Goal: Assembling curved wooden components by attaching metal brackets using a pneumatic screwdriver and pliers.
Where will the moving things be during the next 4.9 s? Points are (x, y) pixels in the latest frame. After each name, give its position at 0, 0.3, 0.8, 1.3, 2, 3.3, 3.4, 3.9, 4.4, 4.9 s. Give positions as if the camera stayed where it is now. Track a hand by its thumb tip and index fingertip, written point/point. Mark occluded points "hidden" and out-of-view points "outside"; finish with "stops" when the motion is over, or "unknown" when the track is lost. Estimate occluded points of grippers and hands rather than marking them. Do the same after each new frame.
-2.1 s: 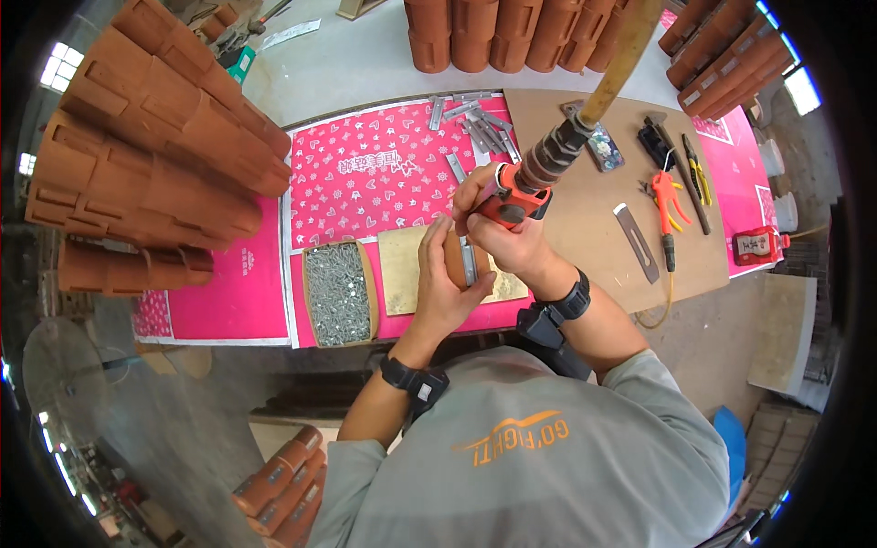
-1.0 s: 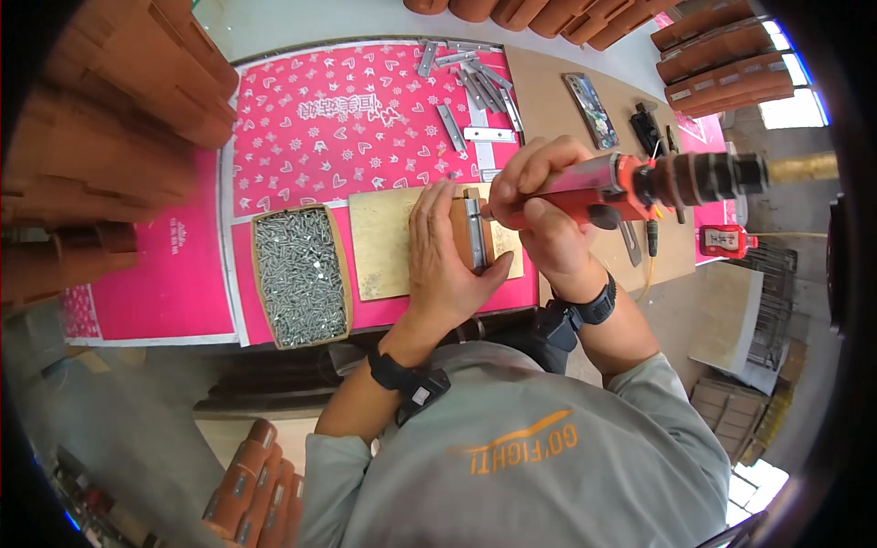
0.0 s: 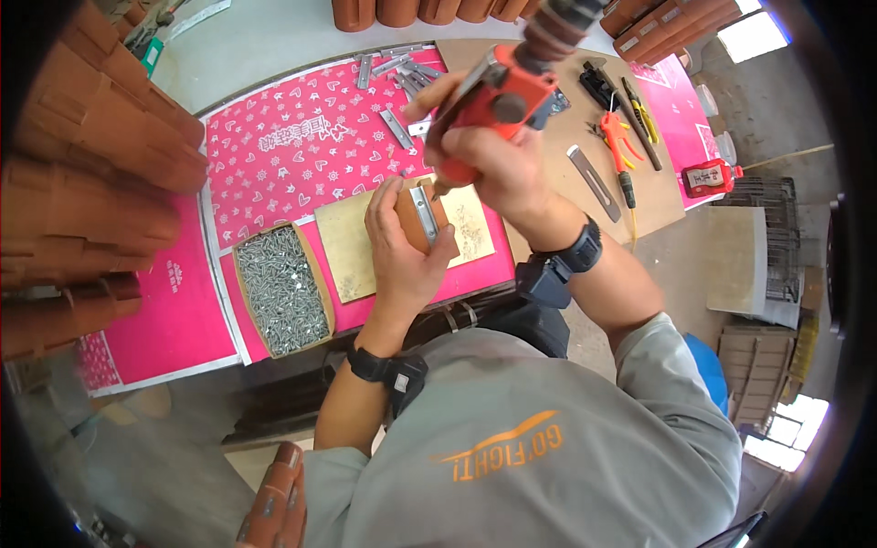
curved wooden block with metal bracket: (422, 219) (417, 221) (409, 226) (407, 236) (418, 226) stops
red pneumatic screwdriver: (491, 110) (527, 126) (518, 159) (518, 161) (528, 162) (573, 172) (570, 166) (562, 144) stops
left hand: (446, 229)/(397, 182) (424, 227)/(390, 185) (402, 222)/(385, 190) (392, 216)/(383, 195) (431, 230)/(395, 183) (186, 461)/(269, 452) (168, 448)/(251, 439) (129, 439)/(265, 463) (124, 419)/(264, 446) (76, 325)/(204, 356)
right hand: (452, 144)/(437, 115) (494, 151)/(484, 117) (495, 177)/(494, 153) (493, 180)/(494, 148) (512, 157)/(497, 108) (544, 171)/(534, 146) (545, 169)/(535, 144) (539, 147)/(533, 125) (539, 149)/(534, 125) (539, 160)/(536, 142)

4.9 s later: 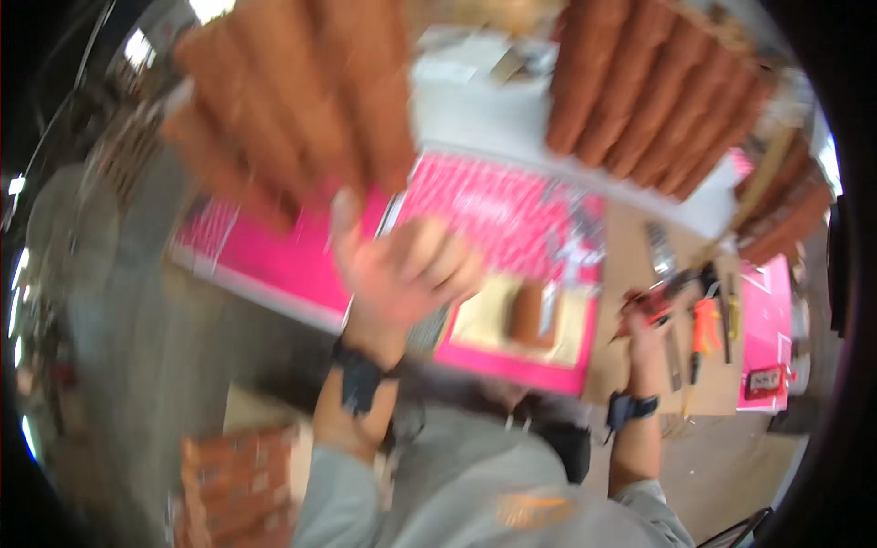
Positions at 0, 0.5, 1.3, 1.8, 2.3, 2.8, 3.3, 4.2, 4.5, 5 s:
red pneumatic screwdriver: (650, 304) (620, 299) (613, 299) (614, 298) (616, 300) (612, 305) (636, 302) stops
left hand: (331, 193)/(404, 269) outside/(439, 47) outside/(454, 55) outside/(468, 53) outside/(463, 53) outside/(455, 76) (267, 98)/(441, 102) (426, 109)/(440, 152) (426, 150)/(437, 182) (473, 229)/(497, 245)
right hand: (629, 309)/(632, 296) (600, 302)/(605, 289) (593, 302)/(598, 292) (594, 303)/(599, 291) (596, 300)/(601, 289) (591, 312)/(596, 299) (618, 303)/(623, 284) (618, 307)/(621, 290) stops

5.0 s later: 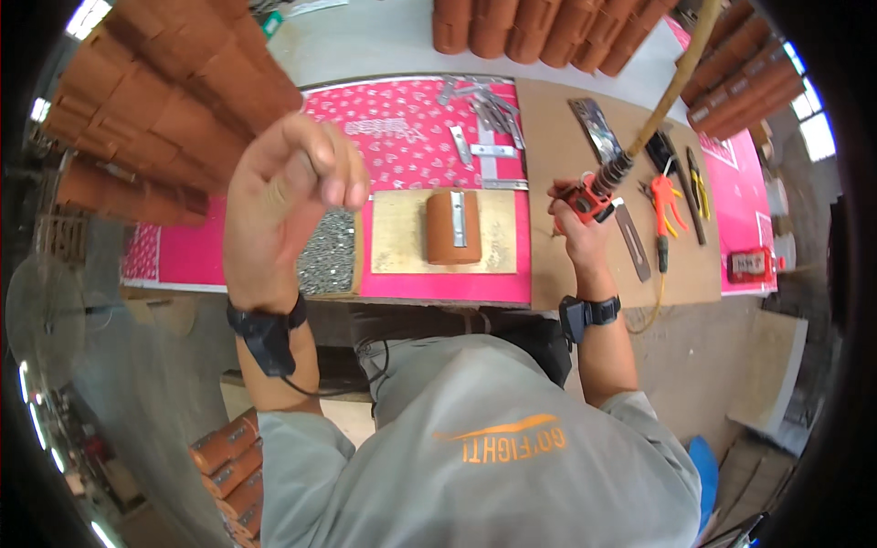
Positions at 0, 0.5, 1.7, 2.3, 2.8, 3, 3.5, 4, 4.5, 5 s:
red pneumatic screwdriver: (586, 200) (591, 202) (565, 161) (519, 143) (514, 150) (516, 145) (488, 120) (510, 147) (510, 147) (331, 133)
yellow-handled cutting pliers: (663, 210) (663, 210) (663, 210) (663, 210) (663, 210) (663, 210) (663, 210) (663, 210) (646, 202) (672, 212)
left hand: (277, 172)/(317, 179) (450, 278)/(415, 200) (474, 268)/(444, 186) (476, 265)/(446, 186) (476, 264)/(447, 185) (475, 266)/(447, 187) (458, 264)/(434, 189) (452, 261)/(426, 188) (444, 262)/(395, 194) (362, 128)/(297, 95)
right hand: (559, 200)/(561, 184) (561, 204)/(563, 183) (531, 180)/(520, 146) (496, 151)/(486, 115) (495, 154)/(487, 122) (478, 153)/(476, 126) (457, 138)/(470, 117) (557, 186)/(568, 160) (660, 233)/(662, 226) (684, 222)/(690, 230)

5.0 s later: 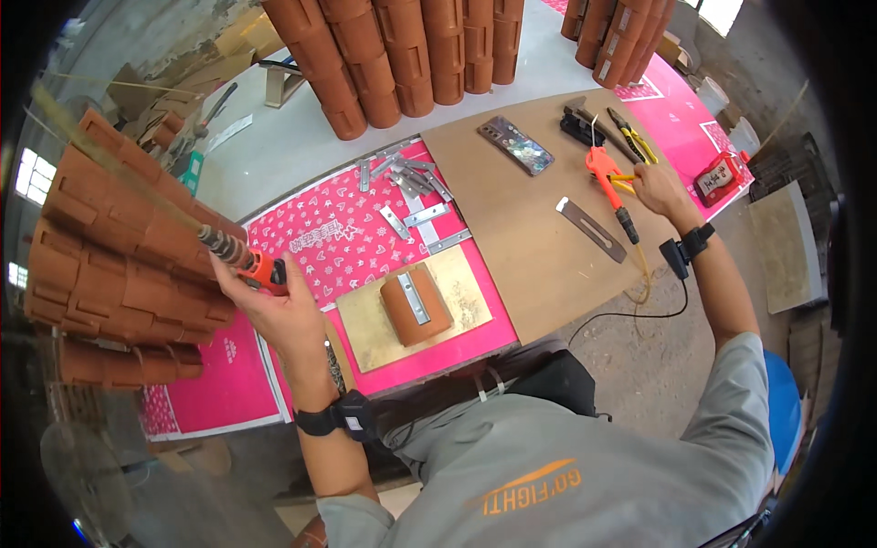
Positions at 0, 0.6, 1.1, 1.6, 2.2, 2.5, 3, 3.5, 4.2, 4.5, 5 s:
curved wooden block with metal bracket: (415, 304) (415, 304) (415, 304) (415, 304) (417, 304) (419, 303) (420, 303) (420, 303) (410, 341) (401, 358) (395, 384)
red pneumatic screwdriver: (263, 273) (323, 245) (358, 224) stops
yellow-handled cutting pliers: (619, 179) (645, 195) (439, 398) (485, 360) (449, 267) (432, 265) (429, 263) (428, 258) (442, 290) (429, 310) (452, 341)
left hand: (289, 255)/(224, 247) (355, 257)/(273, 235) (451, 413)/(463, 362) (479, 379)/(462, 331) (449, 332)/(378, 274) (449, 332)/(383, 274) (452, 332)/(384, 273) (454, 331)/(383, 272) (450, 371)/(384, 302) (432, 402)/(369, 310) (359, 394)/(392, 307)
right hand: (634, 182)/(644, 185) (665, 209)/(677, 219) (473, 420)/(499, 414) (492, 428)/(450, 382) (488, 259)/(475, 237) (464, 258)/(455, 232) (459, 245)/(451, 231) (454, 230)/(449, 222) (483, 264)/(473, 253) (458, 282)/(455, 266) (488, 328)/(496, 307)

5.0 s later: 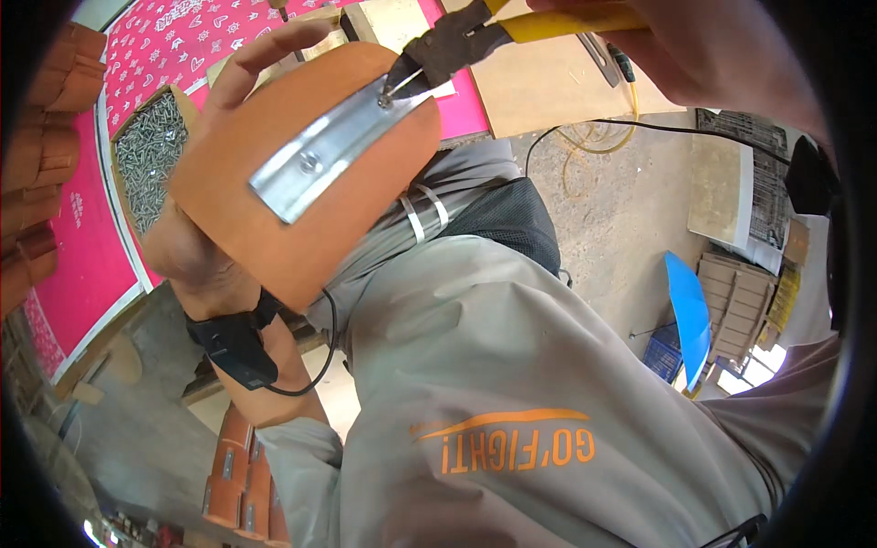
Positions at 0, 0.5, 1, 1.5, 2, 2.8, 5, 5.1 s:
curved wooden block with metal bracket: (308, 164) (274, 117) (236, 120) (216, 122) (210, 124) (237, 82) (240, 100) (242, 101)
yellow-handled cutting pliers: (500, 27) (482, 25) (440, 22) (403, 62) (398, 49) outside (428, 68) (431, 68)
left hand: (215, 183)/(305, 40) (228, 233)/(226, 107) (116, 171)/(186, 85) (115, 194)/(173, 98) (109, 221)/(161, 109) (175, 145)/(240, 64) (182, 179)/(223, 76) (182, 180)/(223, 77)
right hand: (601, 19)/(595, 1) (590, 18)/(588, 1) (577, 30)/(584, 15) (550, 77)/(562, 46) (568, 90)/(584, 53) (548, 1)/outside (550, 107)/(550, 57) (549, 108)/(549, 58)

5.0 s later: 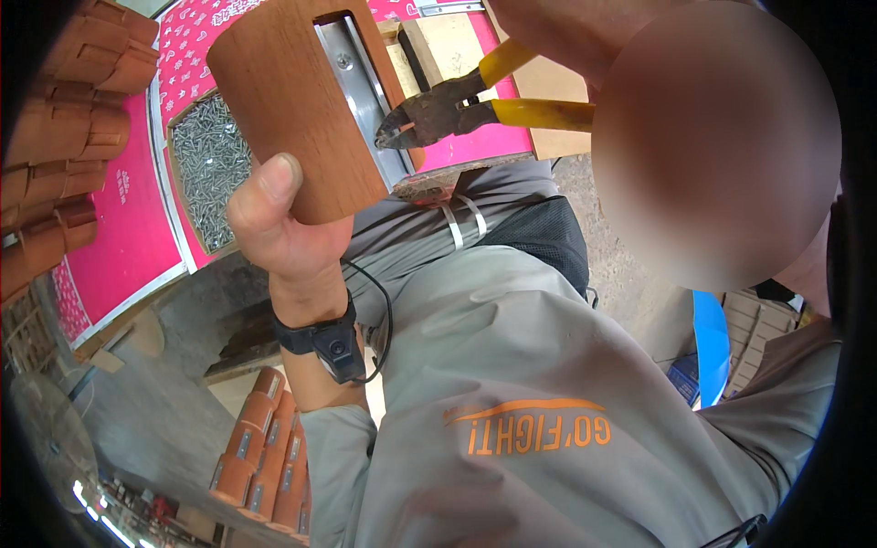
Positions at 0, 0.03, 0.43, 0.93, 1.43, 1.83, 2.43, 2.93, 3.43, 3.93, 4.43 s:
curved wooden block with metal bracket: (310, 107) (312, 107) (328, 104) (338, 106) (374, 105) (403, 134) (378, 152) (383, 223) (356, 140) (369, 153) (414, 119)
yellow-handled cutting pliers: (482, 99) (484, 99) (500, 103) (496, 110) (511, 96) (529, 95) (543, 117) (545, 143) (555, 94) (552, 157) (553, 149)
left hand: (254, 171)/(290, 81) (254, 172)/(290, 81) (270, 164)/(303, 74) (276, 143)/(317, 76) (419, 196)/(297, 77) (410, 220)/(319, 75) (330, 209)/(295, 85) (255, 100)/(398, 114) (301, 259)/(303, 126) (168, 149)/(273, 86) (441, 250)/(366, 87)
right hand: (583, 139)/(585, 97) (582, 140)/(584, 98) (577, 130)/(575, 90) (581, 121)/(586, 81) (585, 131)/(592, 98) (591, 137)/(598, 104) (607, 142)/(631, 118) (608, 108)/(621, 95) (626, 122)/(634, 103) (623, 144)/(624, 129) (607, 166)/(625, 144)

